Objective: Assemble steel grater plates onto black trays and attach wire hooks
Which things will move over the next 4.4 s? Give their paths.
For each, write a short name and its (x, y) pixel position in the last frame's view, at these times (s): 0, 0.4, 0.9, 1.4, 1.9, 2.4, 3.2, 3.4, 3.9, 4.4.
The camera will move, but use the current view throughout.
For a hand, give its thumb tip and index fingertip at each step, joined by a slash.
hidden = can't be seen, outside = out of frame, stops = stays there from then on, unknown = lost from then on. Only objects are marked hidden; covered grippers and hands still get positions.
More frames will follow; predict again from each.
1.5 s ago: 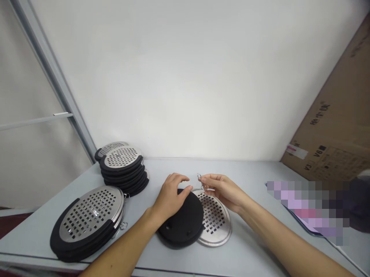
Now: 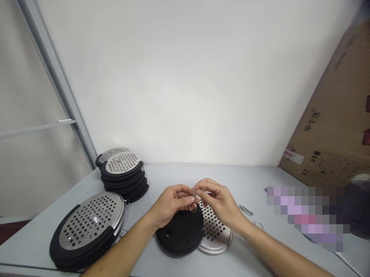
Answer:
wire hook clip: (195, 199) (191, 191) (192, 187) (193, 190) (191, 190) (193, 190) (194, 188) (194, 188) (192, 185) (203, 190)
small wire ring: (193, 206) (191, 197) (188, 188) (188, 189) (187, 191) (190, 192) (190, 189) (190, 190) (194, 192) (193, 193)
left hand: (195, 199)/(195, 196) (191, 191)/(189, 184) (190, 190)/(188, 191) (192, 194)/(192, 195) (193, 194)/(195, 187) (191, 192)/(193, 189) (191, 190)/(191, 188) (190, 190)/(191, 189) (196, 195)/(196, 195) (192, 189)/(194, 193)
right hand: (197, 191)/(193, 193) (193, 193)/(188, 190) (196, 187)/(197, 189) (198, 200)/(189, 195) (199, 192)/(195, 192) (199, 194)/(192, 190) (205, 196)/(194, 184) (207, 196)/(194, 183) (202, 192)/(191, 180) (209, 190)/(202, 190)

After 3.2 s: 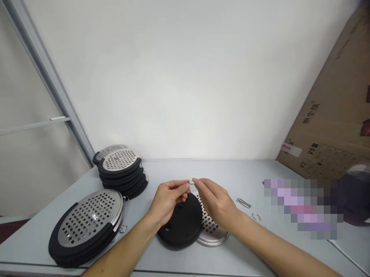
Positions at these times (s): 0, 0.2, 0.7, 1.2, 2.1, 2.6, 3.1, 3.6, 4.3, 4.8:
black round tray: (180, 222) (180, 222) (180, 222) (180, 222) (180, 222) (180, 219) (183, 204) (174, 181) (212, 169) (221, 168)
perforated steel lid: (210, 222) (210, 222) (210, 222) (210, 222) (210, 222) (210, 222) (210, 222) (210, 222) (215, 221) (205, 209)
wire hook clip: (193, 183) (192, 183) (191, 180) (201, 185) (240, 204) stops
small wire ring: (189, 184) (189, 185) (193, 188) (191, 188) (213, 194) (225, 198) (233, 202) stops
left hand: (190, 185)/(190, 183) (189, 185)/(190, 185) (194, 190)/(195, 190) (191, 184)/(193, 188) (196, 195)/(198, 194) (205, 242)/(208, 203) (187, 216)/(200, 194) (164, 168)/(166, 164) (211, 244)/(213, 206) (197, 241)/(199, 197)
right hand: (203, 191)/(192, 179) (206, 191)/(192, 178) (201, 187)/(190, 176) (208, 185)/(200, 185) (210, 188)/(207, 188) (226, 194)/(223, 199) (216, 193)/(212, 188) (204, 198)/(201, 182) (220, 178)/(216, 181) (205, 204)/(200, 187)

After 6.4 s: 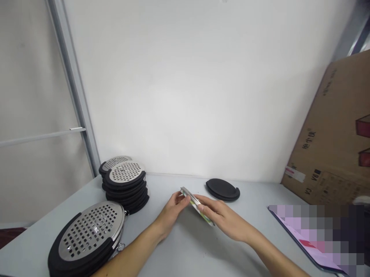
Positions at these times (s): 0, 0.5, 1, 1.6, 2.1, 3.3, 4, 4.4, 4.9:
perforated steel lid: (198, 205) (199, 203) (209, 195) (205, 207) (201, 209) stops
olive metal base dish: (196, 209) (197, 208) (191, 221) (182, 253) (178, 264) (183, 268) (191, 272) stops
thin spiked metal disc: hidden hidden (192, 221) (182, 254) (182, 254) (183, 266) (190, 272) stops
left hand: (188, 197)/(189, 192) (188, 198)/(184, 191) (184, 196)/(181, 190) (173, 207)/(180, 205) (180, 215)/(182, 215) (182, 224)/(183, 230) (180, 227)/(184, 234) stops
right hand: (201, 205)/(191, 196) (204, 199)/(195, 194) (216, 186)/(210, 182) (220, 201)/(217, 199) (207, 230)/(202, 231) (201, 239)/(196, 243) (202, 241)/(201, 246) (204, 239)/(201, 247) (208, 233)/(204, 242)

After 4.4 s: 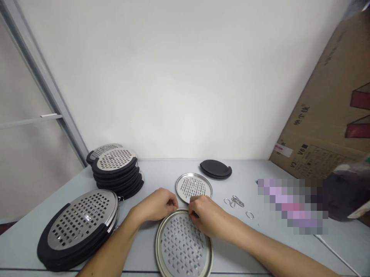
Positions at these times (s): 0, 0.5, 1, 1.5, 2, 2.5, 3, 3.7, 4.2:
olive metal base dish: (184, 245) (182, 245) (183, 247) (181, 248) (174, 244) (169, 167) (157, 168) stops
thin spiked metal disc: (184, 244) (183, 244) (183, 246) (184, 245) (189, 229) (204, 172) (192, 177) (187, 180) (167, 172)
left hand: (173, 208)/(178, 213) (175, 209)/(178, 213) (176, 209)/(179, 212) (176, 211)/(180, 214) (172, 203)/(174, 205) (165, 169)/(163, 166) (169, 174)/(157, 166) (192, 197)/(184, 174) (173, 178)/(165, 164)
right hand: (197, 215)/(194, 221) (201, 209)/(197, 217) (188, 228)/(184, 225) (192, 230)/(184, 225) (194, 210)/(187, 199) (212, 166)/(210, 162) (202, 174)/(201, 171) (196, 179)/(191, 174) (199, 206)/(194, 198)

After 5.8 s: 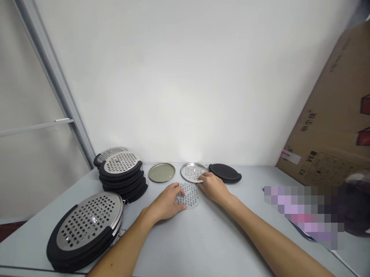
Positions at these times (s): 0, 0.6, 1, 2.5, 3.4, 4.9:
olive metal base dish: (161, 172) (161, 172) (161, 172) (161, 172) (161, 172) (166, 182)
left hand: (185, 208)/(186, 197) (181, 203)/(185, 186) (181, 203)/(185, 187) (185, 204)/(188, 193) (188, 207)/(189, 195) (178, 195)/(177, 197)
right hand: (200, 183)/(199, 182) (200, 182)/(203, 185) (201, 182)/(203, 186) (216, 180)/(211, 179) (205, 181)/(206, 186) (205, 210)/(205, 213)

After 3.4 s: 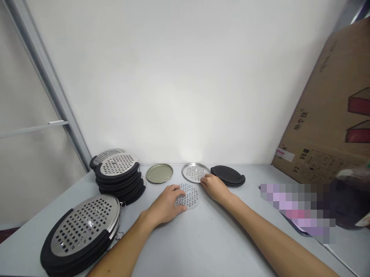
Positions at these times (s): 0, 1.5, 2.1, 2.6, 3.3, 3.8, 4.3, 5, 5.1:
olive metal base dish: (159, 174) (164, 183) (165, 177) (165, 175) (166, 182) (166, 182) (162, 189) (178, 208) (179, 208)
thin spiked metal disc: (187, 195) (189, 202) (187, 201) (184, 199) (188, 203) (188, 203) (191, 204) (172, 173) (171, 173)
left hand: (186, 208)/(187, 195) (176, 196)/(175, 198) (165, 188)/(167, 186) (165, 188)/(166, 183) (171, 188)/(166, 193) (174, 192)/(170, 196) (171, 203)/(168, 205) (186, 245)/(183, 231) (187, 244)/(184, 231)
right hand: (202, 181)/(204, 186) (203, 210)/(203, 212) (201, 209)/(197, 208) (198, 207)/(192, 207) (204, 198)/(201, 199) (206, 202)/(204, 204) (208, 200)/(204, 202) (185, 173)/(186, 172) unknown

